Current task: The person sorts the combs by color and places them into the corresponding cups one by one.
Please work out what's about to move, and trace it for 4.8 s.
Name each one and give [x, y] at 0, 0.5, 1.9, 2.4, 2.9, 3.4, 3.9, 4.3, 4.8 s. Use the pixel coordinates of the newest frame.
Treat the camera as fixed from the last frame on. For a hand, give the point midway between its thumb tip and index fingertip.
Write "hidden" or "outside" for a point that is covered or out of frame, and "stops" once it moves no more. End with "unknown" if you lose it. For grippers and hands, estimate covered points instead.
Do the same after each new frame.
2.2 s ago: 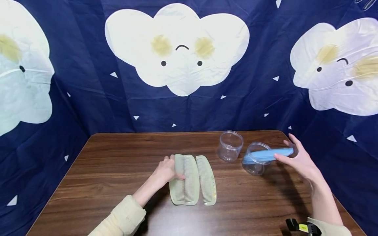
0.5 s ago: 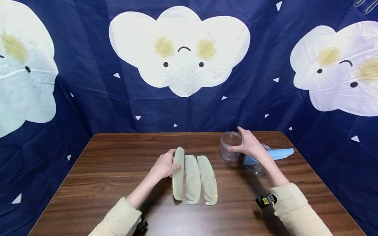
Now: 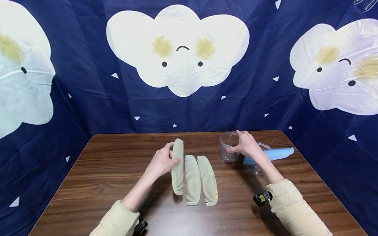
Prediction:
pale green comb: [178, 167] [178, 162] [196, 137] [210, 133] [220, 139] [226, 150] [231, 158] [227, 167] [227, 167]
clear plastic cup: [229, 147] [226, 149] [225, 161] [224, 166] stops
left hand: [171, 152] [171, 148] [186, 128] [200, 127] [212, 134] [219, 145] [226, 152] [213, 146] [197, 147]
right hand: [228, 141] [224, 144] [222, 157] [221, 162] stops

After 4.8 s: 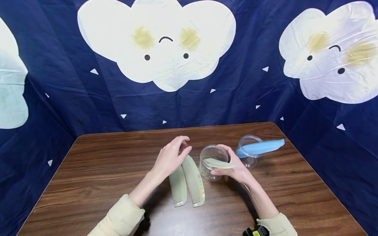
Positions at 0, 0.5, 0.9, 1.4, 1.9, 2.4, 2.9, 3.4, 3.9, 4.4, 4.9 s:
pale green comb: [178, 182] [178, 182] [178, 182] [178, 182] [179, 179] [178, 179] [178, 179] [175, 175] [173, 172] [173, 165] [176, 153]
left hand: [185, 144] [175, 147] [172, 149] [169, 155] [169, 160] [169, 163] [168, 161] [169, 156] [167, 152] [168, 142] [172, 130]

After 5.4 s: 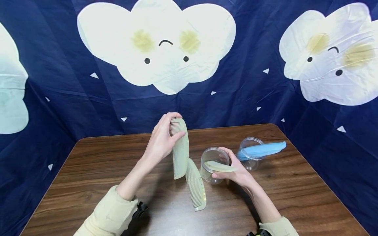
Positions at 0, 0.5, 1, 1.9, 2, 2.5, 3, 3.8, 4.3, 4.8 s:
pale green comb: [180, 148] [186, 139] [195, 133] [219, 140] [220, 141] [224, 146] [222, 164] stops
left hand: [177, 125] [183, 118] [194, 114] [222, 126] [222, 128] [227, 140] [226, 144] [200, 140] [191, 144] [189, 150]

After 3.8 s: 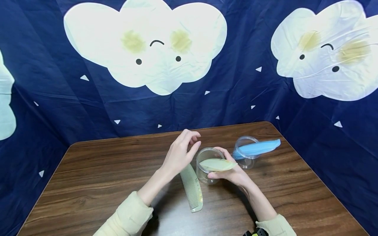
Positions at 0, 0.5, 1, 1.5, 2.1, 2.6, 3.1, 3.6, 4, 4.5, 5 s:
pale green comb with yellow print: [191, 186] [191, 186] [191, 186] [191, 186] [191, 185] [191, 185] [191, 185] [192, 184] [191, 183] [191, 180] [189, 175]
left hand: [195, 140] [186, 144] [184, 151] [181, 158] [180, 163] [180, 168] [179, 168] [179, 166] [178, 165] [179, 163] [179, 158]

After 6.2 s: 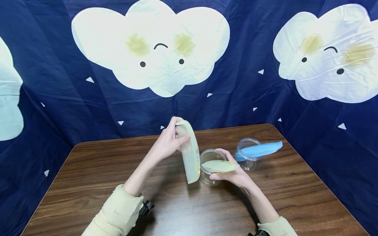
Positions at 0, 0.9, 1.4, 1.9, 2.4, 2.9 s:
pale green comb with yellow print: [190, 151] [206, 136] [215, 144] [216, 153] [220, 164] [220, 164]
left hand: [183, 131] [201, 119] [213, 132] [218, 146] [209, 151] [194, 158]

